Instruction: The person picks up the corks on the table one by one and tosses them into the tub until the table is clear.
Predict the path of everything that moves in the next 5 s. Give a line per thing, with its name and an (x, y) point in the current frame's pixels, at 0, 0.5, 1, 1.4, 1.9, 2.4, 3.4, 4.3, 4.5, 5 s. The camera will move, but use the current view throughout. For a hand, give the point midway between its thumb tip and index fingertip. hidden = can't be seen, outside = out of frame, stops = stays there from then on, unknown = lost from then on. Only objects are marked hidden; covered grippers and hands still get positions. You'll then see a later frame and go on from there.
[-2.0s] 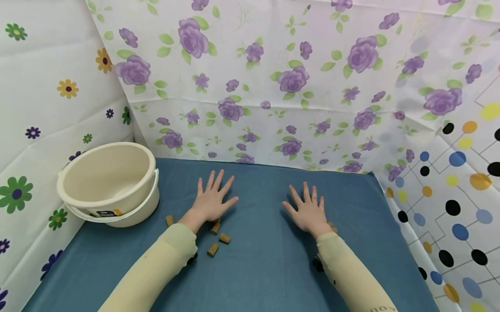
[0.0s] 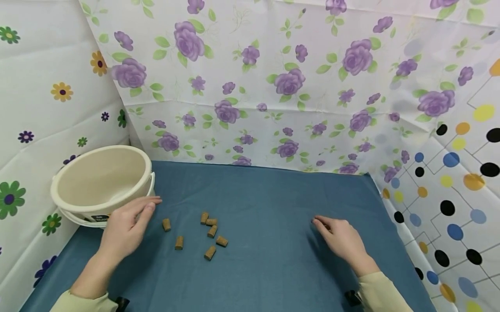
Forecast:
cream plastic bucket: (104, 187) (104, 187) (104, 187) (104, 187) (104, 187) (116, 184) (156, 173) (193, 172) (195, 172) (212, 173)
left hand: (158, 201) (101, 190) (60, 177) (58, 183) (62, 187) (78, 185) (118, 166) (154, 160) (157, 161) (175, 160)

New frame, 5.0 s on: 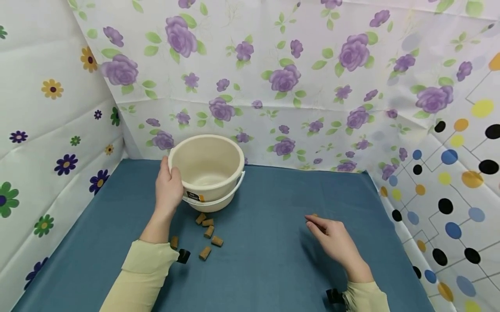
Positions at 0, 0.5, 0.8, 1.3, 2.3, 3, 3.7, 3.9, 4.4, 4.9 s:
cream plastic bucket: (207, 172) (229, 173) (241, 178) (256, 187) hidden (268, 196) hidden hidden hidden hidden
left hand: (169, 159) (193, 159) (204, 161) (217, 169) unknown
right hand: (301, 217) (302, 215) (305, 213) (309, 211) (321, 216) (325, 224) (321, 225) stops

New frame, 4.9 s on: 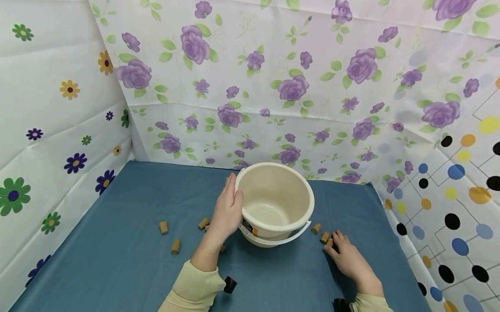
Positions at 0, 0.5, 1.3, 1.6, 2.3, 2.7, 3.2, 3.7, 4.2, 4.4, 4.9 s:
brown cork: (330, 243) (330, 243) (330, 244) (333, 242) (340, 234) (342, 217) (334, 203) (321, 190) (311, 194) (311, 194) (303, 195)
right hand: (323, 235) (323, 236) (323, 236) (324, 238) (331, 233) (334, 215) (328, 200) (316, 188) (307, 193) (307, 193) (299, 193)

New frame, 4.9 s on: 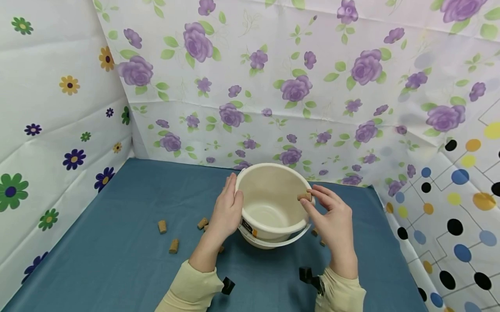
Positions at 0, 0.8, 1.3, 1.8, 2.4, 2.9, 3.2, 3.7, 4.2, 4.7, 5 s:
brown cork: (305, 197) (290, 199) (284, 200) (283, 201) hidden hidden hidden hidden hidden hidden hidden
right hand: (300, 195) (287, 198) (281, 199) (280, 199) (284, 195) (288, 195) (290, 195) (293, 195) (304, 194) (310, 196) (319, 204)

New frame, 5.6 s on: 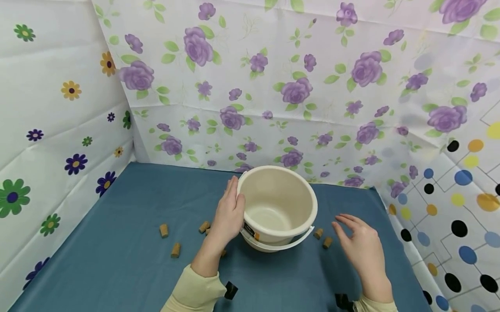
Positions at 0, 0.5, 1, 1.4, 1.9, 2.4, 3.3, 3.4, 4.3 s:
right hand: (328, 218) (331, 221) (332, 224) (331, 230) (328, 233) (324, 238) (321, 243) stops

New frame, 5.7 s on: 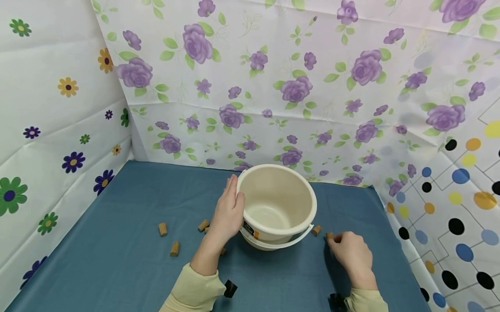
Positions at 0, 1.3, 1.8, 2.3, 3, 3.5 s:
brown cork: (330, 236) (339, 213) (329, 201) (307, 192) (294, 196) (289, 199)
right hand: (324, 243) (333, 215) (323, 202) (301, 195) (289, 199) (286, 201)

